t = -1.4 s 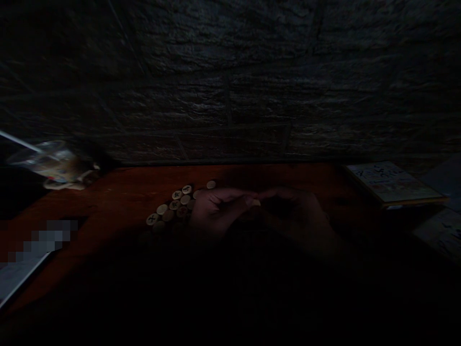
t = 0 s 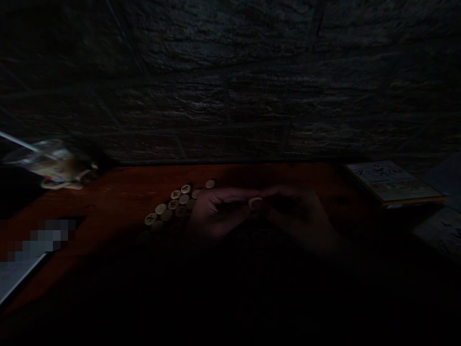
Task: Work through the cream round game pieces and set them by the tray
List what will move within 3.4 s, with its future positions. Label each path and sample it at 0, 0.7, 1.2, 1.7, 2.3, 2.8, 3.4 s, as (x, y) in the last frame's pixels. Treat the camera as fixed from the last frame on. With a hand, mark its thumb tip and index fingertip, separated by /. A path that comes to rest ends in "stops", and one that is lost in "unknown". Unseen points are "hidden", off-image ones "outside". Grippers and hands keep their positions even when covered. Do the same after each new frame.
cream round game piece with red character: (255, 204) (255, 203) (255, 196) (254, 196) (251, 199) (254, 202) (257, 194)
left hand: (259, 208)/(263, 194) (260, 206)/(260, 193) (255, 196)/(252, 189) (258, 196)/(261, 189) (255, 192)/(256, 201) (258, 198)/(258, 210) (237, 181)/(248, 186)
right hand: (249, 207)/(251, 201) (262, 201)/(254, 198) (259, 200)/(252, 193) (257, 207)/(254, 195) (254, 213)/(249, 192) (254, 216)/(253, 203) (256, 213)/(257, 198)

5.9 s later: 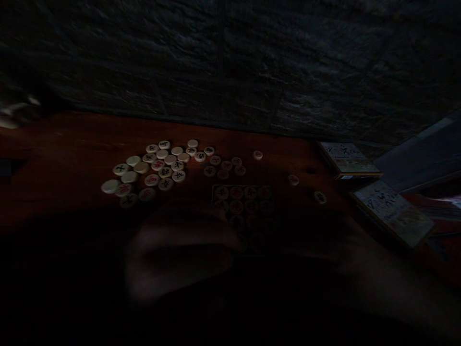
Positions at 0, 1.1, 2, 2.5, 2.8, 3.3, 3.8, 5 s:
cream round game piece with red character: (258, 155) (258, 155) (258, 155) (258, 155) (258, 155) (258, 155) hidden (284, 154)
left hand: (232, 289)/(231, 276) (211, 182)/(192, 196) (198, 155)/(207, 154) (212, 172)/(214, 171) (212, 175)/(216, 173) (204, 170)/(211, 166) (203, 163)/(210, 163) (205, 167)/(211, 166)
right hand: (290, 257)/(268, 259) (289, 187)/(284, 197) (315, 161)/(309, 182) (307, 167)/(301, 181) (307, 168)/(299, 183) (309, 166)/(301, 182) (256, 154)/(247, 154) (282, 155)/(273, 154)

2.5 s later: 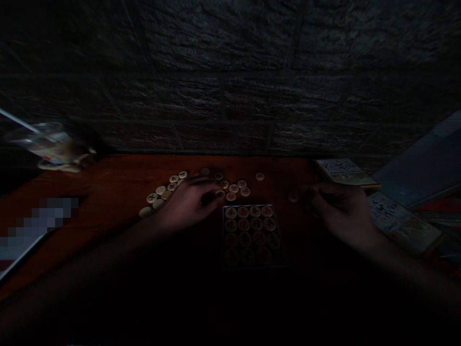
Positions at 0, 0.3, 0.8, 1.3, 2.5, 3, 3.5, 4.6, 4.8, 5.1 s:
cream round game piece with red character: (260, 176) (260, 176) (260, 176) hidden (280, 177) (284, 177) (285, 177) (282, 180) stops
left hand: (222, 196)/(223, 194) (222, 198)/(226, 195) (216, 194)/(221, 190) (214, 189)/(220, 188) (216, 192)/(221, 190) stops
right hand: (299, 187)/(297, 199) (300, 188)/(296, 200) (302, 186)/(298, 200) (258, 177)/(250, 176) (277, 178)/(271, 177) (281, 173)/(278, 186) (280, 175)/(278, 185) (277, 180)/(275, 190) unknown

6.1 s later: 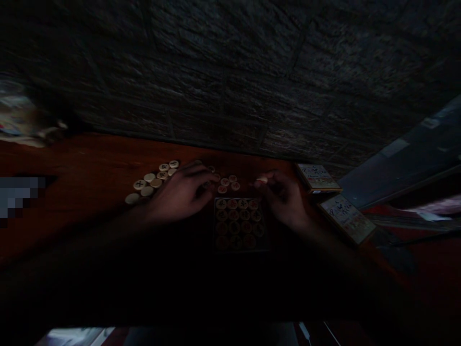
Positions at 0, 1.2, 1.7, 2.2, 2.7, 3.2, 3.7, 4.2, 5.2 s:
cream round game piece with red character: (261, 181) (250, 181) (249, 182) (248, 184) (249, 186) (252, 183) (254, 182) (255, 183) (254, 186)
left hand: (214, 185)/(220, 181) (250, 183)/(252, 181) (250, 189)/(250, 181) (250, 189)/(254, 181) (250, 190)/(254, 182) (246, 182)/(249, 179) (237, 172)/(242, 174) (219, 158)/(225, 164) (218, 158)/(223, 168)
right hand: (256, 181)/(258, 182) (248, 185)/(249, 183) (247, 185)/(249, 184) (247, 185)/(249, 182) (247, 187)/(248, 185) (250, 182)/(252, 183) (253, 181)/(251, 176) (252, 183)/(249, 180) (251, 189)/(245, 186)

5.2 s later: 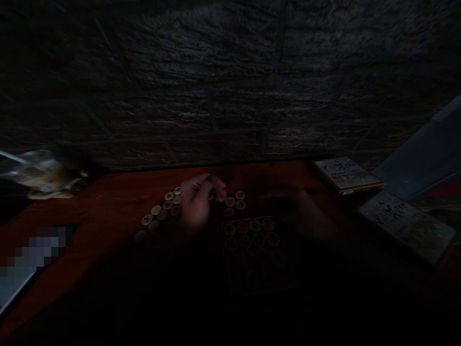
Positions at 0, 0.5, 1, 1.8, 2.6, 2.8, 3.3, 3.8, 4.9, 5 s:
cream round game piece with dark character: (200, 194) (200, 194) (200, 194) (200, 188) (201, 185) (220, 183) (264, 189) (263, 193) (262, 197) (263, 197)
left hand: (217, 178)/(224, 188) (217, 178)/(225, 188) (170, 152)/(178, 161) (202, 189)/(204, 184) (204, 185)/(204, 185) (226, 187)/(223, 178) (265, 189)/(262, 182) (262, 194)/(262, 186) (264, 198)/(267, 193) (266, 204)/(267, 194)
right hand: (262, 204)/(255, 201) (261, 204)/(256, 202) (259, 202)/(255, 202) (263, 197)/(258, 202) (263, 198)/(256, 200) (264, 194)/(258, 198) (266, 192)/(257, 192) (263, 194)/(262, 196) (257, 199)/(260, 204) (257, 198)/(260, 204)

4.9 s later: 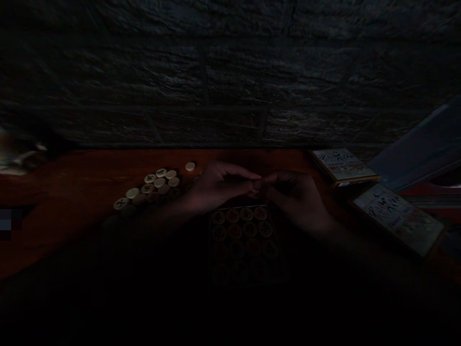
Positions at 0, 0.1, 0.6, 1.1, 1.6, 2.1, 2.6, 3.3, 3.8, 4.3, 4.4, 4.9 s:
left hand: (258, 185)/(262, 180) (260, 190)/(262, 181) (259, 190)/(265, 175) (262, 186)/(264, 174) (263, 199)/(266, 180) (261, 183)/(266, 176) (259, 187)/(266, 178) (263, 184)/(263, 178) (260, 180)/(265, 181) (262, 191)/(266, 178) (262, 188)/(265, 175) (261, 181)/(260, 177)
right hand: (251, 185)/(254, 191) (252, 184)/(254, 191) (252, 189)/(257, 183) (255, 185)/(256, 185) (250, 187)/(259, 193) (254, 183)/(258, 192) (250, 188)/(257, 190) (251, 189)/(255, 190) (251, 187)/(256, 191) (256, 178)/(259, 190) (258, 176)/(260, 190) (252, 187)/(256, 183)

